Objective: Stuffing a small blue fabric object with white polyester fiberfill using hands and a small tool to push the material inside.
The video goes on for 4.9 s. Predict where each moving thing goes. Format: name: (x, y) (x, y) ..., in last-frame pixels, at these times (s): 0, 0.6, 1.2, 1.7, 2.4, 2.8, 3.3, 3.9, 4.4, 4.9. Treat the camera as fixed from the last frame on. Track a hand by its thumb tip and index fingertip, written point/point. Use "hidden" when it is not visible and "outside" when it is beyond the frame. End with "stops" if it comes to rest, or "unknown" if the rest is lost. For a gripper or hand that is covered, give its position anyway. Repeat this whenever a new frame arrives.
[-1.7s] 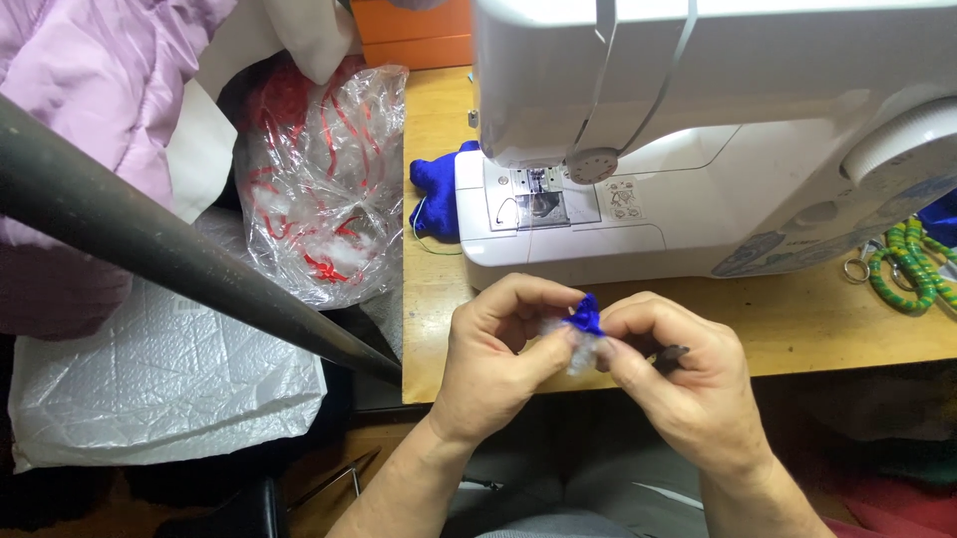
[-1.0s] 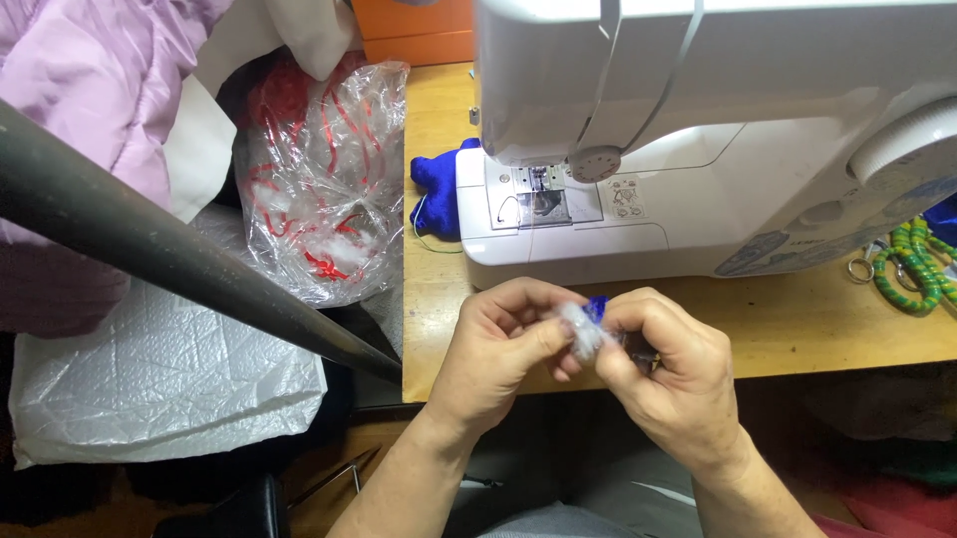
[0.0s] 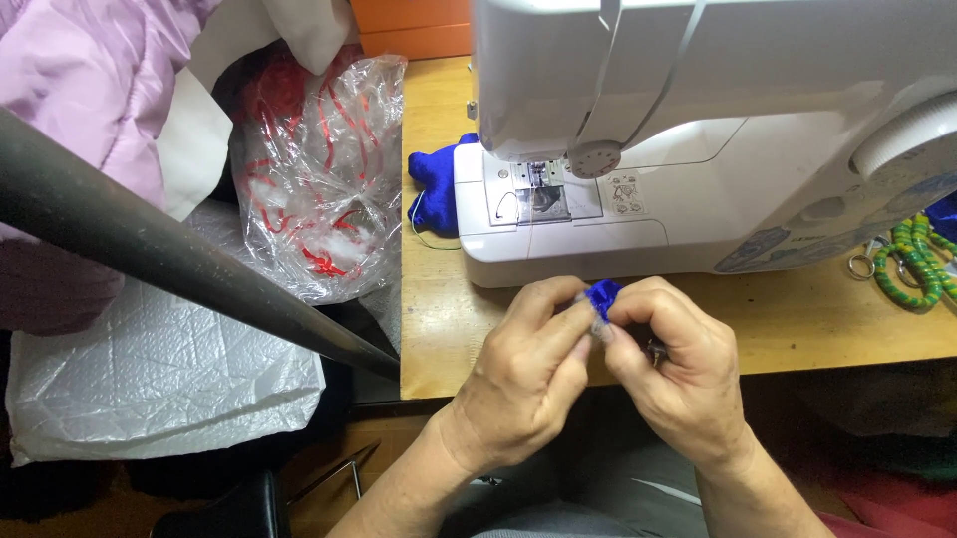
small blue fabric piece: (601, 297) (592, 305) (580, 352) (564, 342) (567, 345) (565, 356) (565, 347) (556, 330) (573, 337) (562, 359)
tuft of white fiberfill: (598, 326) (595, 329) (611, 334) (581, 303) (587, 307) (595, 332) (584, 316) (573, 299) (587, 311) hidden
black tweezers: (656, 351) (649, 355) (664, 331) (745, 328) (645, 347) (619, 347) (619, 336) (653, 336) (635, 342) (614, 335)
left hand: (582, 338)/(600, 301) (581, 335)/(591, 320) (590, 337)/(594, 316) (561, 322)/(562, 289) (566, 324)/(566, 293) (586, 344)/(583, 328) (584, 333)/(591, 316) (552, 304)/(553, 284) (571, 319)/(566, 296) (587, 343)/(581, 315)
right hand: (604, 325)/(608, 329) (599, 332)/(602, 337) (614, 334)/(618, 334) (733, 325)/(680, 308) (646, 355)/(632, 333) (634, 362)/(619, 344) (628, 342)/(628, 338) (663, 350)/(642, 325) (640, 353)/(622, 324) (651, 349)/(620, 331)

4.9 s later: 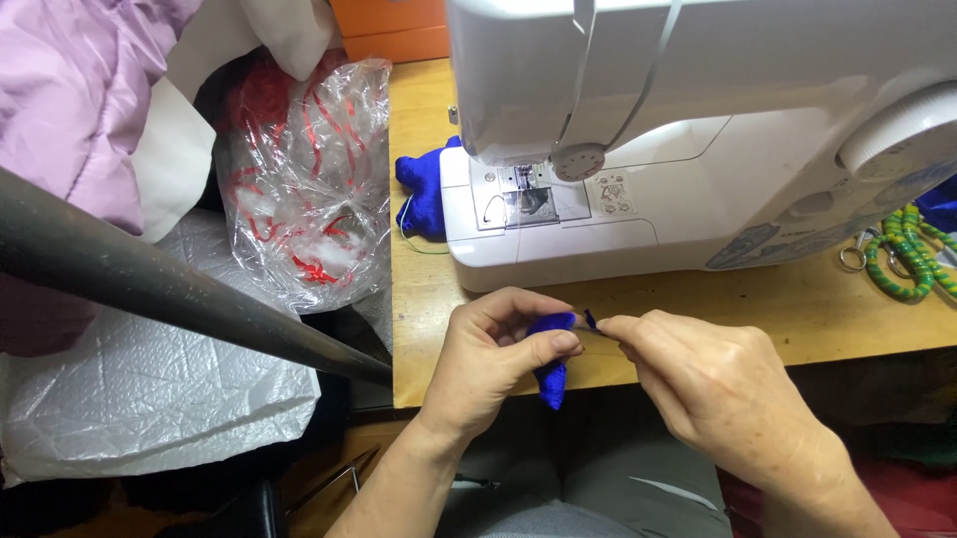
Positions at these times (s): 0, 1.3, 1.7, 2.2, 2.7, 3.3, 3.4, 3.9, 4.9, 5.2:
small blue fabric piece: (550, 359) (548, 343) (555, 353) (575, 362) (576, 354) (572, 353) (553, 347) (596, 358) (609, 362) (600, 371)
tuft of white fiberfill: hidden (565, 309) (573, 311) hidden hidden hidden hidden hidden (603, 334) hidden
black tweezers: (601, 333) (626, 342) (617, 334) (618, 334) (624, 327) (624, 327) (685, 315) (646, 324) (688, 331) (657, 341)
left hand: (575, 342)/(568, 314) (550, 311)/(545, 294) (560, 320)/(552, 305) (579, 336)/(589, 302) (582, 337)/(568, 289) (580, 322)/(573, 315) (562, 315)/(557, 302) (586, 320)/(588, 312) (592, 338)/(588, 328) (601, 352)/(597, 339)
right hand: (639, 347)/(607, 329) (645, 358)/(621, 334) (641, 349)/(618, 324) (638, 342)/(611, 329) (635, 341)/(614, 321) (654, 334)/(625, 315) (664, 323)/(657, 311) (592, 332)/(608, 341) (618, 333)/(620, 331) (618, 340)/(601, 330)

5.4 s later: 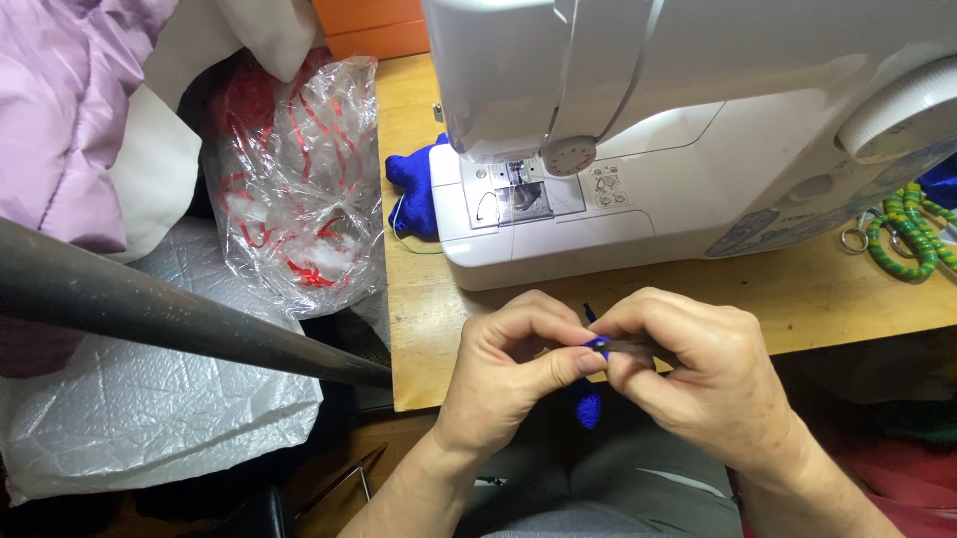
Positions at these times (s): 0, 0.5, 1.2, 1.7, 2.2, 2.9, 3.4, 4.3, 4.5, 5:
small blue fabric piece: (591, 381) (591, 383) (585, 380) (577, 364) (581, 367) (595, 377) (598, 390) (598, 354) (606, 342) (593, 337)
black tweezers: (646, 348) (641, 332) (647, 343) (768, 306) (750, 350) (738, 360) (747, 322) (653, 340) (666, 318) (651, 320)
left hand: (599, 360)/(590, 348) (605, 355)/(586, 328) (597, 349)/(580, 330) (564, 325)/(563, 312) (571, 326)/(570, 307) (589, 337)/(584, 315) (607, 352)/(598, 320) (583, 315)/(565, 285) (564, 309)/(560, 271) (590, 346)/(569, 287)
right hand: (617, 346)/(598, 343) (620, 348)/(610, 355) (608, 327)/(596, 319) (738, 313)/(673, 303) (683, 353)/(687, 326) (661, 356)/(667, 345) (672, 336)/(676, 322) (595, 374)/(594, 350) (608, 349)/(608, 342) (602, 333)/(596, 319)

